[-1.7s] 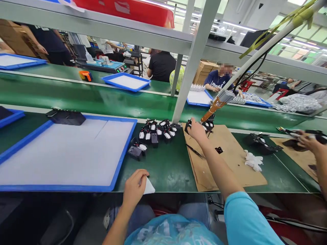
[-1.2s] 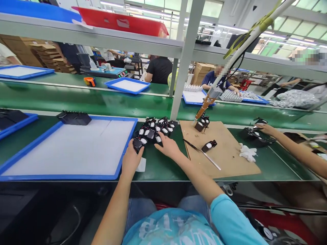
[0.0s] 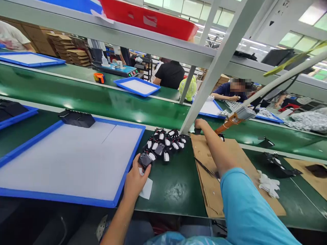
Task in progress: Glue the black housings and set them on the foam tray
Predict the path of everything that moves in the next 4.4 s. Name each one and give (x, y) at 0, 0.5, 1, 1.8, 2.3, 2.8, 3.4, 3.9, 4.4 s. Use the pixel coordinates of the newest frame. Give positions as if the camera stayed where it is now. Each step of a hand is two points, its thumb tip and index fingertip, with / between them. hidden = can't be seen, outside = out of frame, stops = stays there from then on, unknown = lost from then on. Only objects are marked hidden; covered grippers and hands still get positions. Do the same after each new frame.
white wiping cloth: (146, 188) (146, 188) (146, 188) (148, 183) (198, 193) (179, 183) (178, 183) (177, 188) (173, 195)
black housing with white insert: (197, 130) (180, 152) (182, 160) stops
pair of black housings: (217, 142) (217, 142) (213, 141) (231, 170) (205, 175) (183, 155) (184, 158) stops
black housing with white insert: (227, 143) (227, 143) (227, 143) (227, 143) (227, 143) (227, 143) (216, 149) (194, 168) (194, 168)
black housing with white insert: (232, 172) (232, 172) (232, 172) (232, 172) (232, 172) (232, 172) (232, 172) (218, 178) (202, 186)
left hand: (149, 164)/(139, 154) (147, 165)/(134, 152) (147, 162)/(134, 150) (149, 165)/(136, 154) (193, 197)/(200, 186) (171, 175)/(177, 165) (170, 175)/(178, 172) (170, 178)/(177, 177) (167, 181)/(172, 187)
right hand: (192, 123)/(194, 121) (176, 157)/(174, 149) (220, 136)/(223, 134) (243, 168)/(226, 159) (210, 172)/(210, 158) (180, 158)/(190, 142) (211, 146)/(211, 143) (214, 173)/(206, 155) (199, 191)/(196, 179)

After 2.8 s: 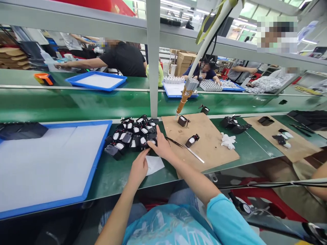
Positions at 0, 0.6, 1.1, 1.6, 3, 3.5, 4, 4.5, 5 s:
white wiping cloth: (154, 164) (153, 164) (152, 169) (146, 174) hidden (140, 182) (159, 185) (131, 167) (122, 169)
gold glue dispenser: (185, 96) (185, 96) (185, 96) (185, 96) (185, 96) (185, 96) (185, 96) (186, 96) (199, 117)
black housing with white insert: (204, 109) (204, 109) (204, 109) (204, 109) (188, 159) (154, 155) (156, 156) (156, 156) (160, 157)
black housing with white insert: (183, 121) (182, 125) (163, 147) stops
black housing with white insert: (192, 141) (192, 141) (180, 149) (164, 159) (143, 152) stops
left hand: (145, 159)/(150, 149) (143, 159)/(151, 155) (143, 161)/(150, 159) (138, 165)/(143, 168) unknown
right hand: (149, 142)/(157, 126) (178, 124)/(179, 121) (180, 146)/(172, 133) (165, 163)/(163, 155) (182, 169)/(178, 159) (152, 162)/(151, 152) (163, 183)/(159, 174) (178, 108)/(183, 99) (186, 128)/(187, 118)

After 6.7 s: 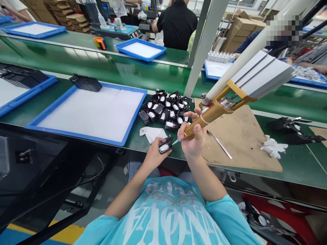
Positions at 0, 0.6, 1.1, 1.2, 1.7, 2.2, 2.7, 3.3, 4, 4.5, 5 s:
gold glue dispenser: (215, 111) (212, 111) (210, 110) (209, 109) (207, 110) (214, 111) (230, 119) (241, 119) (239, 120) (232, 119) (231, 118)
black housing with white insert: (165, 146) (163, 147) (162, 148) (163, 148) (167, 146) (168, 144) (170, 136) (174, 137) (166, 138) (107, 106) (105, 108)
left hand: (170, 150)/(165, 143) (168, 150)/(163, 143) (168, 151)/(162, 145) (168, 151)/(162, 144) (173, 149)/(169, 139) (175, 151)/(171, 139) (175, 139)/(175, 133) (174, 141)/(177, 133) (162, 130)/(164, 128) (111, 107)/(103, 96) (149, 122)/(142, 109)
right hand: (196, 124)/(195, 112) (197, 126)/(192, 112) (199, 125)/(193, 113) (200, 125)/(194, 112) (195, 128)/(185, 121) (213, 127)/(199, 116) (230, 133)/(214, 124) (235, 135)/(219, 125) (234, 136)/(224, 124) (231, 133)/(221, 119) (229, 132)/(218, 119)

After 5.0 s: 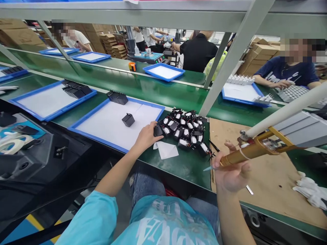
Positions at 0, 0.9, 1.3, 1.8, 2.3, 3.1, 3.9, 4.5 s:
gold glue dispenser: (253, 150) (237, 140) (237, 140) (235, 140) (233, 140) (246, 142) (249, 146) (248, 144)
black housing with white insert: (158, 131) (181, 164) (181, 165) (180, 164) (183, 165) (183, 161) (178, 162) (135, 123)
left hand: (163, 137)/(159, 124) (183, 170)/(182, 158) (183, 169)/(182, 162) (183, 169)/(181, 159) (188, 169)/(185, 158) (187, 164)/(188, 157) (181, 155)/(181, 151) (138, 125)/(138, 118)
right hand: (250, 164)/(238, 146) (224, 153)/(218, 141) (220, 150)/(214, 142) (224, 152)/(216, 141) (219, 155)/(207, 145) (244, 160)/(230, 145) (248, 163)/(235, 148) (245, 160)/(234, 144)

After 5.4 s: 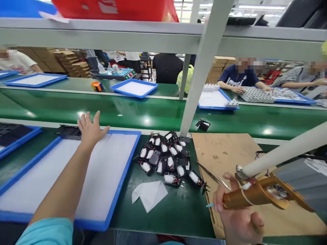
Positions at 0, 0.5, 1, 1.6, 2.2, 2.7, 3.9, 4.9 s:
gold glue dispenser: (261, 193) (252, 191) (252, 191) (266, 210) (258, 204) (248, 190) (219, 191) (217, 193)
black housing with white insert: (203, 125) (203, 125) (186, 113) (161, 238) (161, 223) (169, 213) (153, 221) (162, 220)
right hand: (265, 215)/(246, 179) (260, 213)/(231, 181) (262, 210)/(232, 193) (269, 241)/(250, 204) (253, 231)/(231, 194) (245, 210)/(220, 186) (201, 213)/(188, 187) (215, 220)/(189, 185)

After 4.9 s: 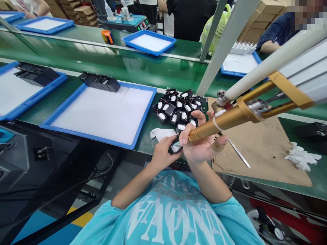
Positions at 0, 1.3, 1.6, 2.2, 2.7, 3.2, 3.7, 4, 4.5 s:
gold glue dispenser: (236, 116) (253, 121) (254, 121) (252, 121) (252, 121) (251, 121) (244, 116) stops
black housing with white insert: (175, 146) (185, 143) (184, 143) (132, 112) stops
black housing with white insert: (162, 116) (162, 116) (162, 116) (162, 116) (161, 117) (177, 148) (179, 148) (177, 147) (176, 148)
left hand: (181, 149)/(179, 138) (181, 146)/(184, 140) (180, 149)/(182, 142) (134, 112)/(130, 100) (166, 122)/(154, 103) (182, 155)/(183, 140) (182, 154)/(178, 142) (180, 150)/(178, 141) (179, 151)/(176, 144)
right hand: (228, 134)/(208, 114) (254, 138)/(231, 124) (252, 136)/(230, 123) (251, 136)/(232, 124) (250, 137)/(229, 122) (252, 135)/(230, 121) (239, 133)/(222, 121) (225, 131)/(217, 118) (229, 133)/(218, 121)

